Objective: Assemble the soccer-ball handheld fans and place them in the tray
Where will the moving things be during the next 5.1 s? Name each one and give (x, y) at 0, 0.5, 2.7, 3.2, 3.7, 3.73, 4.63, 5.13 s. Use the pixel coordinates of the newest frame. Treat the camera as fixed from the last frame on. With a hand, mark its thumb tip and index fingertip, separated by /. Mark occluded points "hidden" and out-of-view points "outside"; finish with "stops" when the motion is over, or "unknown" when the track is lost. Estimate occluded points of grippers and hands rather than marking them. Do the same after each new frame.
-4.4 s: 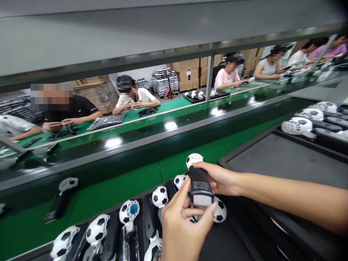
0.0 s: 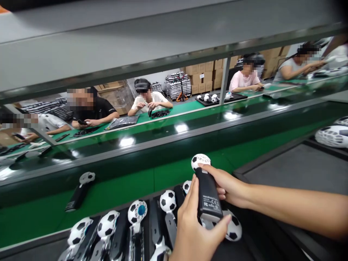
soccer-ball handheld fan: (206, 188) (199, 188) outside hidden hidden hidden hidden hidden
left hand: (222, 216)/(196, 176) (217, 207)/(202, 185) unknown
right hand: (199, 165)/(204, 180) (197, 168)/(204, 184) (335, 152)/(347, 148) (207, 179)/(207, 176) unknown

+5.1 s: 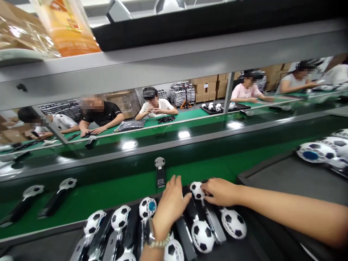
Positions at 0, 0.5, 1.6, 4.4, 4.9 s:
soccer-ball handheld fan: (160, 173) (173, 168) (219, 180) hidden hidden
soccer-ball handheld fan: (57, 198) (57, 198) (57, 198) (57, 198) (131, 179)
left hand: (189, 194)/(179, 177) (178, 166)/(175, 166) (231, 207)/(211, 173) unknown
right hand: (205, 194)/(204, 194) (206, 187)/(201, 186) unknown

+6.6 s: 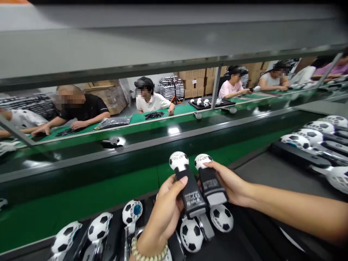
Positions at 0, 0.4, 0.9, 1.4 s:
soccer-ball handheld fan: (210, 181) (206, 175) (208, 172) (289, 156)
soccer-ball handheld fan: (187, 185) (187, 186) (182, 178) (174, 183)
left hand: (188, 176)/(188, 174) (185, 176)/(191, 178) (189, 177)/(184, 166) (182, 180)/(178, 168)
right hand: (203, 163)/(200, 175) (204, 165)/(200, 172) (205, 175)/(202, 168) (291, 164)/(298, 154)

